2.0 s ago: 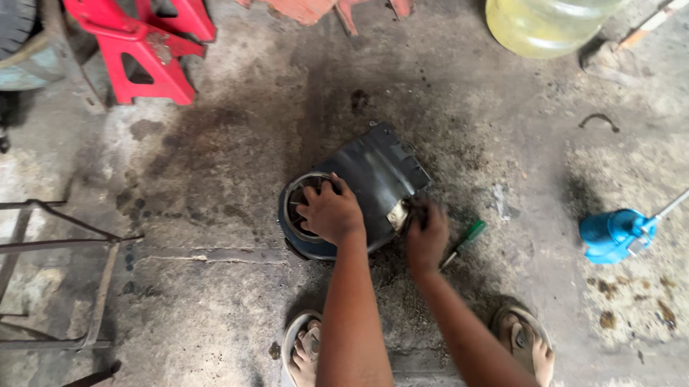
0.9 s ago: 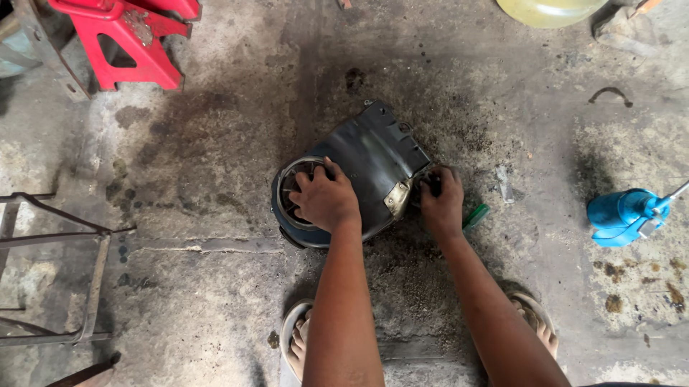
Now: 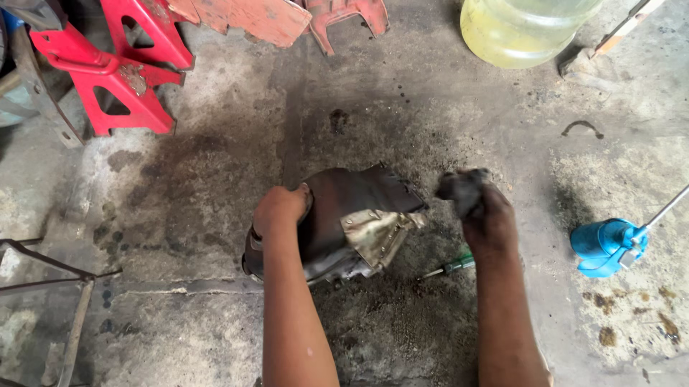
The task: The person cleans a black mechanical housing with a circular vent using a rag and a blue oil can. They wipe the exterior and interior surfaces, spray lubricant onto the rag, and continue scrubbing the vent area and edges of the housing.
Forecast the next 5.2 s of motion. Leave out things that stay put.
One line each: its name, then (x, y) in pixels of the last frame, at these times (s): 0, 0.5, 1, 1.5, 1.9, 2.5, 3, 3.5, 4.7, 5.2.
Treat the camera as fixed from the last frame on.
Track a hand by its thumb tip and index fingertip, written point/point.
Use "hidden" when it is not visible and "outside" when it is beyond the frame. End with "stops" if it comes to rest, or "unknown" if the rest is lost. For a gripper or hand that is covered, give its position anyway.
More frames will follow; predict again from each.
black housing with circular vent: (334, 220) (332, 207) (336, 201) (334, 192) (337, 192) (335, 195) (339, 191) (335, 198) (330, 202) (328, 201)
dark grey rag: (461, 190) (421, 183) (424, 183) (388, 165) (437, 214) (411, 185) (406, 185) (418, 199) (392, 221) (375, 196)
left hand: (303, 188)/(293, 216) (303, 178)/(289, 188) (297, 170)/(291, 183) (300, 175)/(295, 180) (297, 169)/(286, 175) (294, 173)/(285, 179) (294, 170)/(288, 176) (294, 176)/(286, 180) (300, 174)/(291, 175) (299, 174)/(288, 176)
right hand: (484, 185)/(472, 178) (401, 186)/(417, 176) (434, 159)/(437, 162) (382, 166)/(382, 160) (425, 201)/(435, 193) (402, 196)/(393, 186) (403, 193)/(397, 171) (409, 205)/(407, 192) (378, 226)/(371, 203) (377, 200)/(382, 189)

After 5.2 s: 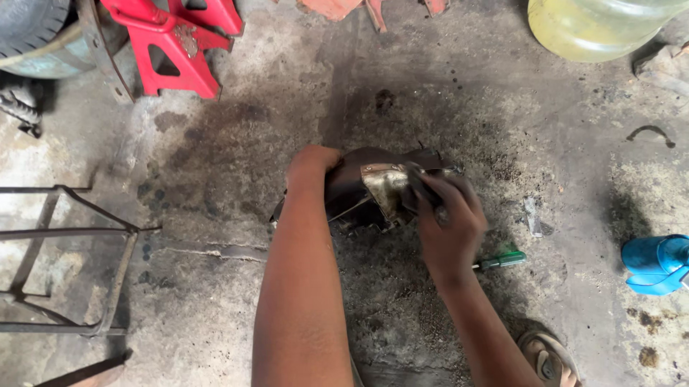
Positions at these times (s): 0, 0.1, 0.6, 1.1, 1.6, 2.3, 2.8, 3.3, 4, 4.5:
black housing with circular vent: (364, 189) (358, 187) (356, 189) (363, 188) (365, 190) (373, 200) (397, 78) hidden hidden hidden
dark grey rag: (422, 188) (406, 182) (387, 186) (443, 180) (438, 170) (665, 197) hidden hidden outside outside
left hand: (338, 160)/(324, 161) (337, 161)/(325, 161) (336, 161)/(322, 162) (339, 160)/(327, 164) (337, 160)/(325, 165) (341, 177)/(339, 186) (267, 41)/(259, 29) unknown
right hand: (423, 192)/(431, 181) (400, 187)/(403, 177) (386, 180)/(388, 169) (439, 190)/(448, 167) (440, 162)/(445, 165) outside unknown

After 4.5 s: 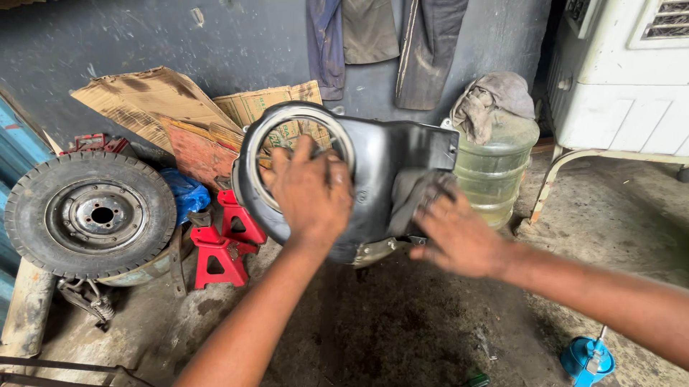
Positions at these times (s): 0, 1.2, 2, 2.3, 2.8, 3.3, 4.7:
black housing with circular vent: (350, 181) (376, 194) (412, 234) (406, 257) (398, 265) (390, 275) (368, 272)
dark grey rag: (418, 199) (451, 223) (463, 203) (454, 216) (416, 206) (398, 221) (438, 250)
left hand: (337, 163)/(335, 164) (419, 250)/(405, 222) (382, 220)/(380, 209) (384, 205)/(383, 233) (382, 211)/(388, 232) (386, 216)/(393, 227) (354, 211)/(353, 233)
right hand: (410, 252)/(410, 203) (441, 175)/(437, 180) (459, 205)/(453, 191) (452, 206)/(446, 208) (419, 219)/(408, 217) (412, 241)/(400, 232) (427, 231)/(411, 221)

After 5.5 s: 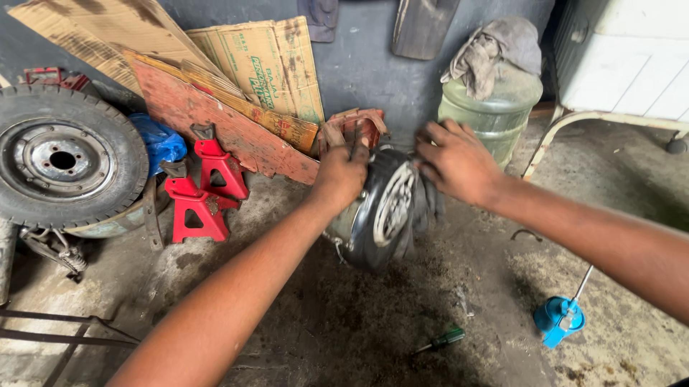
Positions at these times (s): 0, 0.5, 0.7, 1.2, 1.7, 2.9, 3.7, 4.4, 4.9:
black housing with circular vent: (377, 210) (360, 211) (368, 214) (367, 218) (372, 214) (385, 201) (392, 200) (395, 183) (391, 184)
dark grey rag: (424, 193) (431, 192) (428, 208) (440, 198) (412, 166) (415, 209) (410, 215) (415, 200) (411, 207)
left hand: (366, 142)/(363, 172) (351, 157)/(346, 170) (358, 157)/(353, 164) (357, 159)/(351, 179) (358, 155)/(355, 179) (363, 150)/(364, 173) (378, 161)/(372, 181) (378, 156)/(372, 161) (369, 154)/(371, 174)
right hand: (419, 170)/(423, 156) (408, 149)/(410, 147) (396, 176)/(399, 168) (416, 164)/(417, 167) (414, 144)/(410, 146) (408, 160)/(409, 157) (406, 169)/(408, 170) (419, 154)/(416, 154) (414, 164)/(411, 158)

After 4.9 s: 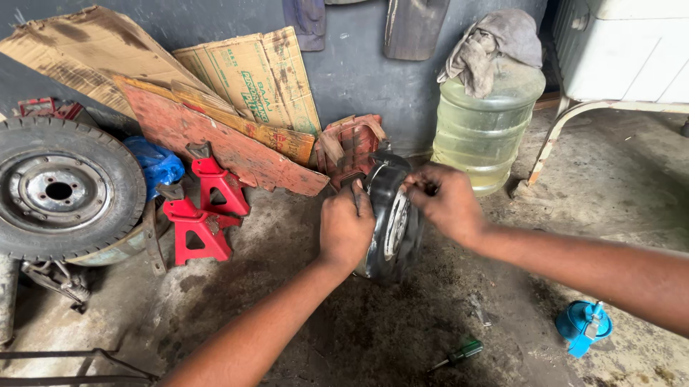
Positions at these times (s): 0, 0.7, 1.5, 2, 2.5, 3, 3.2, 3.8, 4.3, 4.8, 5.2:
black housing with circular vent: (388, 215) (385, 208) (378, 203) (382, 203) (380, 196) (388, 196) (391, 200) (380, 199) (374, 193) (380, 209) (379, 213)
dark grey rag: (411, 236) (425, 227) (415, 209) (413, 216) (429, 223) (421, 222) (443, 209) (421, 227) (400, 235) (411, 240) (411, 235)
left hand: (363, 184)/(366, 205) (358, 172)/(357, 179) (341, 148)/(342, 165) (357, 166)/(362, 183) (344, 160)/(350, 176) (343, 156)/(353, 174) (337, 154)/(346, 171) (335, 157)/(345, 173) (344, 156)/(353, 179) (347, 164)/(359, 180) (350, 169)/(356, 188)
right hand: (411, 191)/(408, 185) (407, 195)/(406, 188) (410, 161)/(407, 155) (410, 174)/(409, 167) (398, 204)/(397, 196) (420, 155)/(418, 153) (424, 160)/(420, 152) (419, 162)/(419, 159) (398, 205)/(392, 197) (411, 177)/(405, 168) (420, 196)/(407, 184)

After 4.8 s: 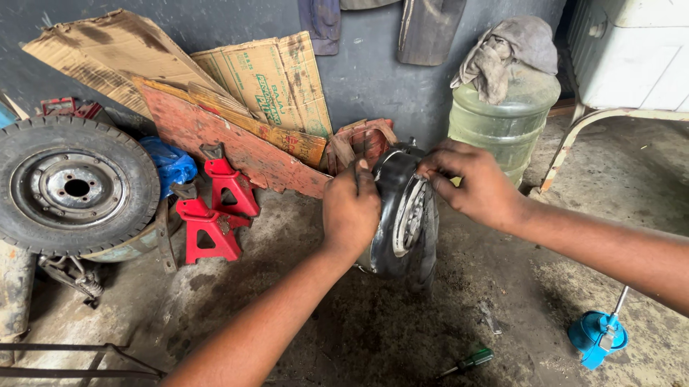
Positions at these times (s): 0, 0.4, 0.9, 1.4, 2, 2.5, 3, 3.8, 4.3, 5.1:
black housing with circular vent: (396, 210) (396, 213) (397, 208) (402, 200) (387, 193) (407, 186) (406, 179) (384, 268) (326, 299) (304, 293)
dark grey rag: (426, 242) (426, 236) (427, 238) (436, 236) (409, 239) (449, 204) (395, 259) (461, 239) (492, 220) (603, 268)
left hand: (364, 164)/(375, 181) (367, 169)/(372, 188) (364, 162)/(369, 183) (362, 155)/(370, 182) (355, 157)/(359, 176) (362, 151)/(367, 164) (370, 153)/(372, 170) (343, 237)/(339, 261) (291, 259)/(273, 273) (443, 244)/(439, 255)
right hand: (428, 179)/(422, 169) (436, 198)/(424, 185) (428, 189)/(423, 177) (441, 176)/(435, 165) (426, 193)/(405, 193) (445, 161)/(443, 155) (438, 173)/(441, 170) (460, 180)/(458, 181) (476, 181)/(475, 183) (585, 262)/(600, 268)

